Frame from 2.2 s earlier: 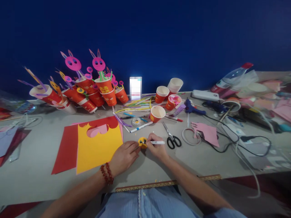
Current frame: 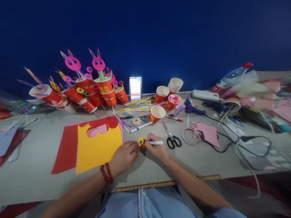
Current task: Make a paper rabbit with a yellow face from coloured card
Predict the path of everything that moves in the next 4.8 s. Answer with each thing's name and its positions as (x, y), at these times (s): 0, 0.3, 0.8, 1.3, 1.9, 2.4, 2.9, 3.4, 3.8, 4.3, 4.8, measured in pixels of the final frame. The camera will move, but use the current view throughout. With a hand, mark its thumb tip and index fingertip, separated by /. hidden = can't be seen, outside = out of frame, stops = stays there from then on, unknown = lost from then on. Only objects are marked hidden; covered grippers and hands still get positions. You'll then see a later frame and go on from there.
white marker with black band: (155, 143) (155, 143) (159, 142) (168, 138) (182, 178) (180, 190) outside outside hidden (184, 148) (189, 146)
yellow card rabbit face: (142, 143) (142, 143) (143, 143) (143, 143) (143, 143) (143, 143) (143, 143) (143, 143) (144, 144) (141, 143) (131, 143)
left hand: (138, 154)/(141, 149) (138, 154)/(141, 149) (138, 154)/(142, 148) (138, 154)/(142, 149) (138, 156)/(138, 158) (143, 165)/(145, 166) (147, 172)/(149, 168) (138, 156)/(146, 157) (144, 151)/(145, 139) (141, 146)/(142, 140) (133, 145)/(133, 139)
right hand: (147, 142)/(148, 145) (147, 142)/(149, 145) (149, 140)/(150, 143) (156, 134)/(157, 135) (155, 151)/(156, 154) (154, 161)/(156, 165) (151, 167)/(152, 168) (146, 166)/(149, 169) (171, 145)/(168, 144) (171, 134)/(161, 129) (205, 137)/(202, 131)

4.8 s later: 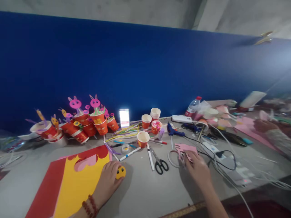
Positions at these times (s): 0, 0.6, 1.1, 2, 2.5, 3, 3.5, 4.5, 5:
yellow card rabbit face: (121, 173) (111, 167) stops
pink card scrap: (187, 151) (188, 150) (163, 160) (133, 175) (135, 173) (134, 174) (132, 176) (130, 178) (130, 178)
black ballpoint pen: hidden hidden hidden hidden hidden hidden hidden (141, 159) (143, 173)
left hand: (123, 175)/(122, 167) (112, 169)/(112, 161) (113, 169)/(113, 159) (125, 186)/(131, 176) (125, 185)/(131, 178) (124, 185)/(130, 180) (124, 182)/(130, 179) (124, 173)/(123, 176) (107, 173)/(106, 185)
right hand: (185, 156)/(183, 152) (193, 160)/(193, 158) (175, 165)/(171, 161) (142, 185)/(137, 175) (157, 159)/(153, 158) unknown

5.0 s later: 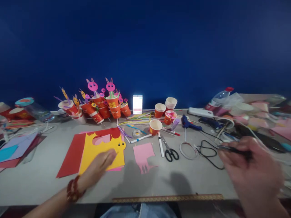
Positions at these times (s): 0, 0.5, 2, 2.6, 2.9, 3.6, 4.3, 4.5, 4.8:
black ballpoint pen: (154, 156) (153, 166) (156, 162) stops
left hand: (121, 149)/(120, 159) (131, 131)/(131, 129) (132, 167)/(139, 163) stops

